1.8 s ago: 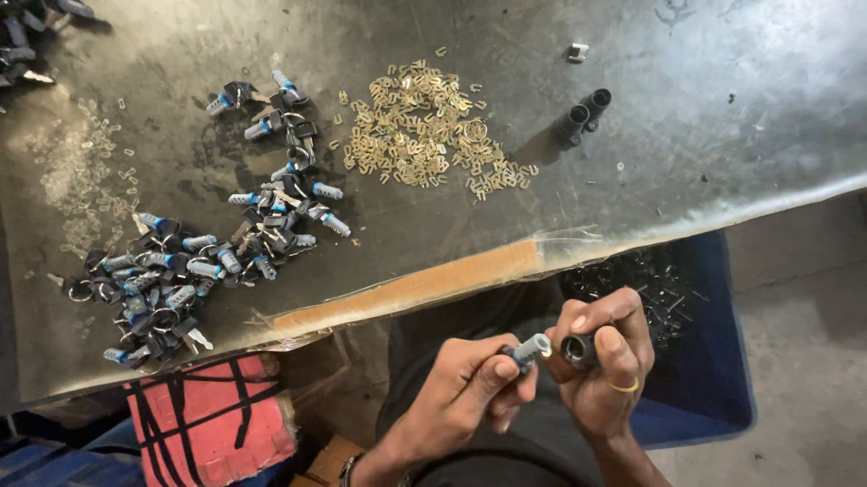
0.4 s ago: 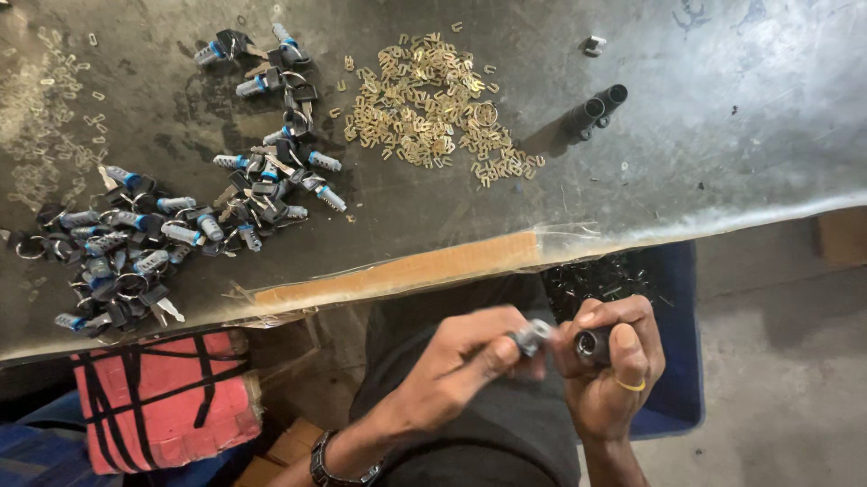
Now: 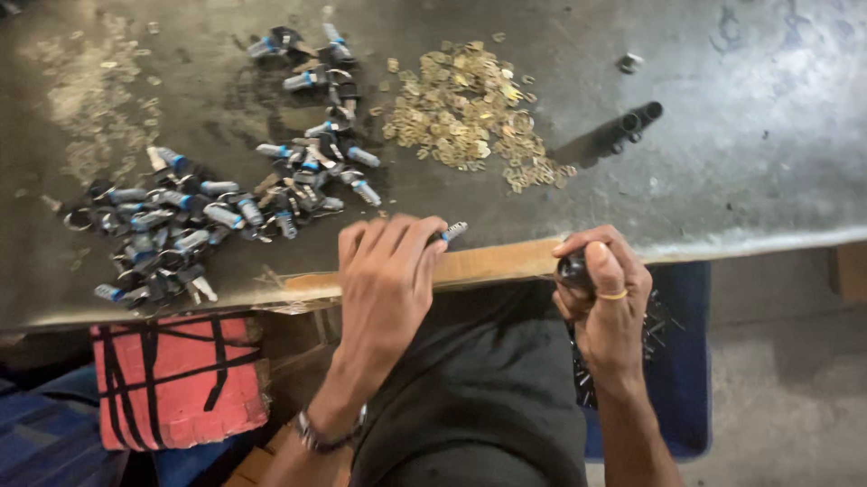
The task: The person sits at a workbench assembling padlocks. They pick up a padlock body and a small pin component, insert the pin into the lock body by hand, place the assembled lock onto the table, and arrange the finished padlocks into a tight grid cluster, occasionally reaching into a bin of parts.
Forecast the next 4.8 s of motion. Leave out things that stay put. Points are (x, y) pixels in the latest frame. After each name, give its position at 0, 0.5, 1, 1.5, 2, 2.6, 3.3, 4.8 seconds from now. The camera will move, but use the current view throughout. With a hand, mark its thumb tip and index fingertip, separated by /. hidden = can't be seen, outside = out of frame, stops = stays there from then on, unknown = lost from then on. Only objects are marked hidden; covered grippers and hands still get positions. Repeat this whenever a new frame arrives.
grey and blue lock cylinder with keys: (450, 233) (435, 221) (435, 221) (435, 221) (435, 221) (435, 221) (435, 221) (513, 303)
black tubular lock housing: (574, 268) (580, 253) (597, 215) (600, 275) (608, 307) (594, 315) (588, 313) (563, 223)
small silver metal insert: hidden hidden (502, 223) hidden hidden (560, 312) hidden hidden
left hand: (441, 244)/(441, 223) (505, 278)/(506, 259) (476, 254)/(478, 240) (498, 255)/(499, 244) (522, 314)/(543, 296) (558, 333)/(563, 293) (548, 331)/(567, 292) (482, 302)/(487, 282)
right hand: (600, 246)/(566, 256) (553, 241)/(561, 232) (567, 210)/(571, 209) (623, 275)/(600, 254) (610, 322)/(589, 295) (588, 327)/(580, 301) (578, 330)/(574, 298) (496, 322)/(480, 306)

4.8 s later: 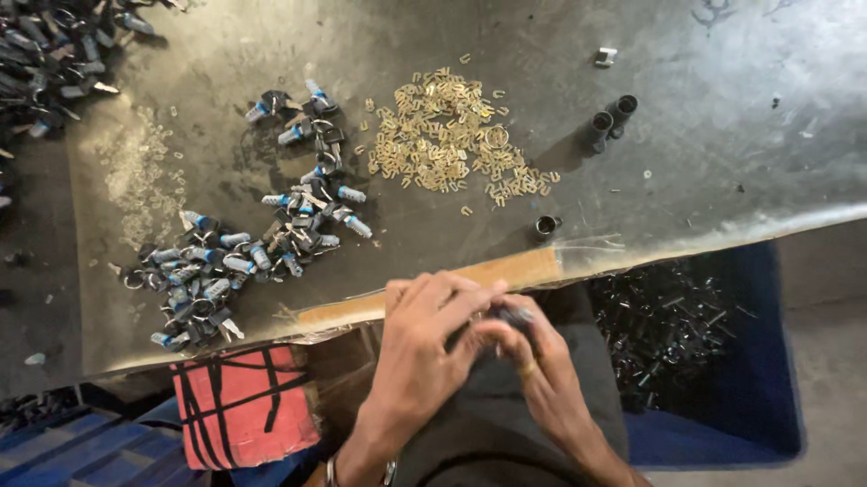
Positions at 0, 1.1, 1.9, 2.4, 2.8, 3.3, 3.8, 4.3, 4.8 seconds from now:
grey and blue lock cylinder with keys: (512, 314) (538, 345) (529, 341) (528, 340) (509, 369) (474, 345) (481, 362) (517, 363) (525, 361)
black tubular lock housing: (546, 227) (546, 227) (546, 227) (546, 227) (546, 227) (568, 256) (577, 358) (572, 367) (571, 365)
small brass U-shaped clip: (466, 211) (515, 333) hidden hidden hidden hidden hidden hidden hidden
left hand: (489, 314)/(490, 294) (503, 340)/(507, 327) (510, 342)/(508, 329) (515, 342)/(509, 315) (512, 384)/(510, 359) (489, 351)/(508, 333) (464, 357)/(485, 394) (506, 367)/(516, 399) (526, 365)/(520, 380)
right hand: (508, 332)/(495, 316) (543, 362)/(523, 341) (539, 355)/(545, 345) (538, 362)/(549, 348) (541, 361)/(565, 320) (556, 263)/(595, 240) (622, 347)/(598, 334) (605, 343)/(597, 341) (600, 342)/(597, 345)

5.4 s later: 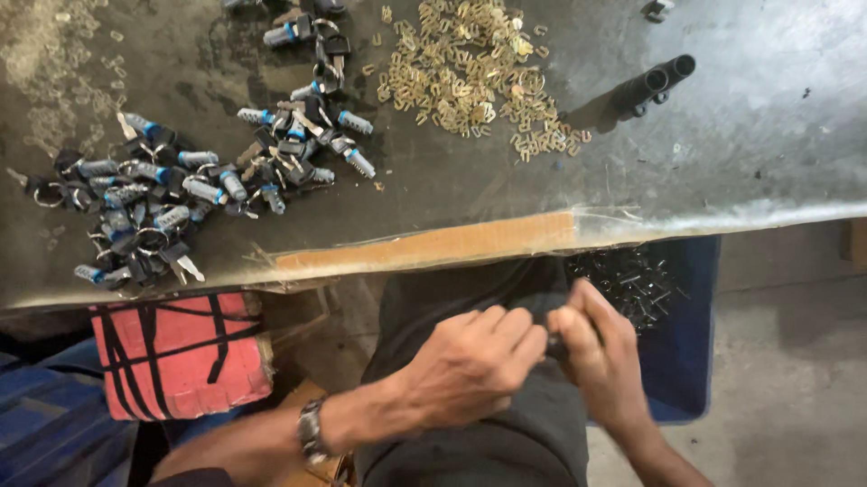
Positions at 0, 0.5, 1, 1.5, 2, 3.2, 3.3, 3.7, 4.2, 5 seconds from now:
grey and blue lock cylinder with keys: (358, 161) (348, 153) (532, 273) (556, 296) (546, 302) (540, 311) (542, 313) (535, 322) (452, 332) (446, 294)
left hand: (527, 353)/(522, 343) (338, 186)/(369, 146) (503, 228)/(519, 190) (468, 266)/(462, 210) (453, 234)/(444, 227) (530, 317)/(529, 308) (533, 317)/(534, 309) (522, 329)/(515, 307) (447, 342)/(450, 321) (454, 302)/(468, 275)
right hand: (566, 309)/(568, 326) (669, 309)/(682, 306) (509, 269)/(495, 259) (561, 304)/(525, 298) (562, 296)/(525, 300) (550, 330)/(540, 318) (550, 332)/(544, 320) (533, 342)/(533, 327) (500, 333)/(517, 273) (630, 98)/(678, 74)

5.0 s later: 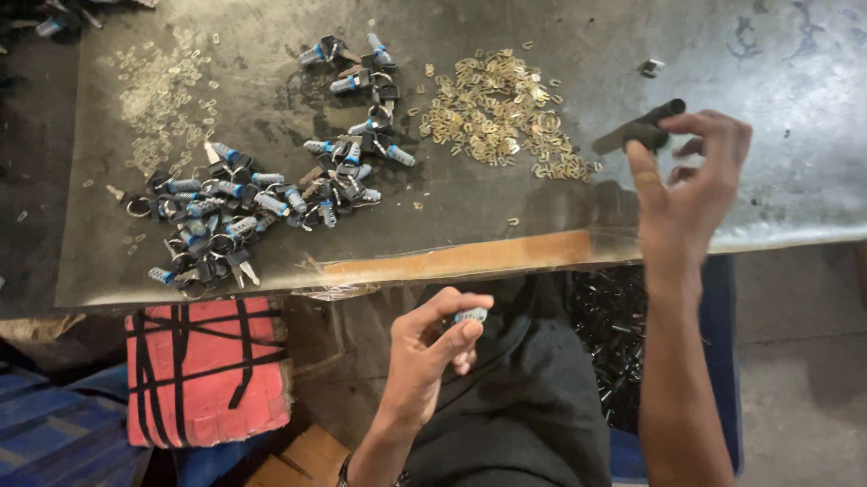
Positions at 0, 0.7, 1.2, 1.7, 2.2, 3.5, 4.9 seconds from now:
grey and blue lock cylinder with keys: (470, 317) (507, 336) (547, 366) (556, 378) hidden hidden hidden
black tubular lock housing: (646, 137) (592, 354) (579, 365) (587, 375) (653, 386) hidden hidden
grey and blue lock cylinder with keys: (398, 154) (398, 154) (398, 154) (398, 154) (398, 154) (559, 331) (537, 330)
left hand: (477, 323)/(489, 301) (484, 342)/(500, 386) (532, 379)/(519, 382) (530, 398)/(526, 383) (475, 297)/(467, 275) (483, 323)/(483, 310) (520, 337)/(517, 325)
right hand: (629, 148)/(668, 128) (625, 341)/(607, 335) (606, 348)/(598, 347) (576, 349)/(580, 355) (658, 352)/(655, 357) (562, 351)/(525, 346) (539, 352)/(525, 347)

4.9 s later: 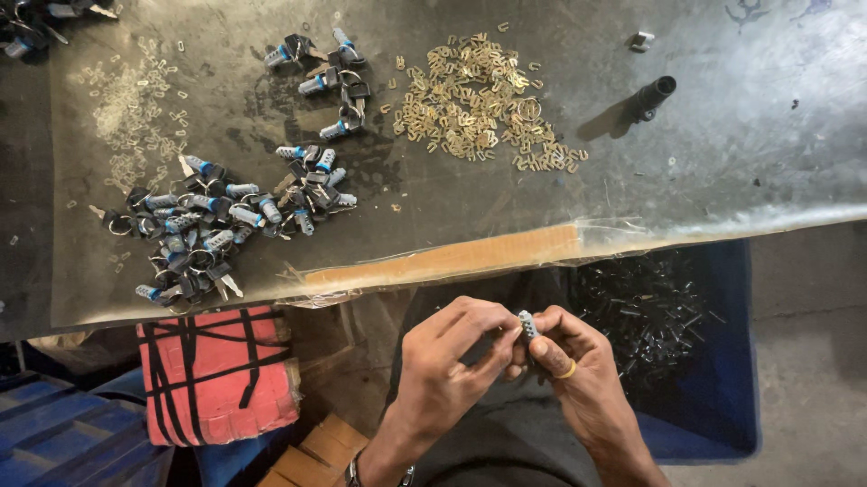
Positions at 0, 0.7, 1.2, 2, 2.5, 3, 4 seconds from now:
grey and blue lock cylinder with keys: (528, 326) (487, 321) (486, 297) (527, 354) (544, 359) (555, 368) hidden
black tubular lock housing: (652, 97) (652, 97) (695, 190) (592, 358) (580, 363) (592, 367) hidden
left hand: (513, 333)/(508, 321) (486, 324)/(490, 314) (465, 311)/(497, 286) (517, 362)/(536, 389) (530, 372)/(516, 380) (532, 386)/(518, 382) (456, 241)/(457, 204)
right hand: (536, 344)/(524, 339) (655, 178)/(661, 175) (688, 187)/(693, 173) (629, 339)/(617, 335) (609, 334)/(602, 338) (594, 338)/(600, 354) (758, 296)/(752, 285)

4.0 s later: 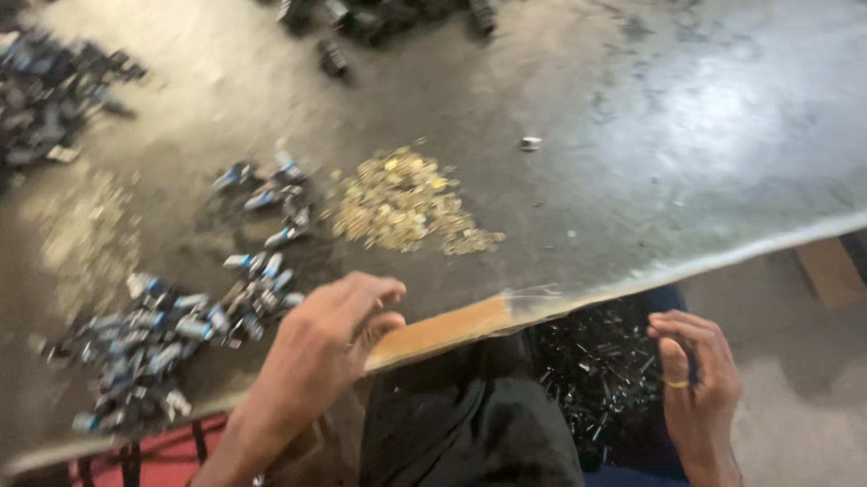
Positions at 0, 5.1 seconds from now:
left hand: (397, 323)/(394, 290) outside
right hand: (669, 337)/(665, 327) outside

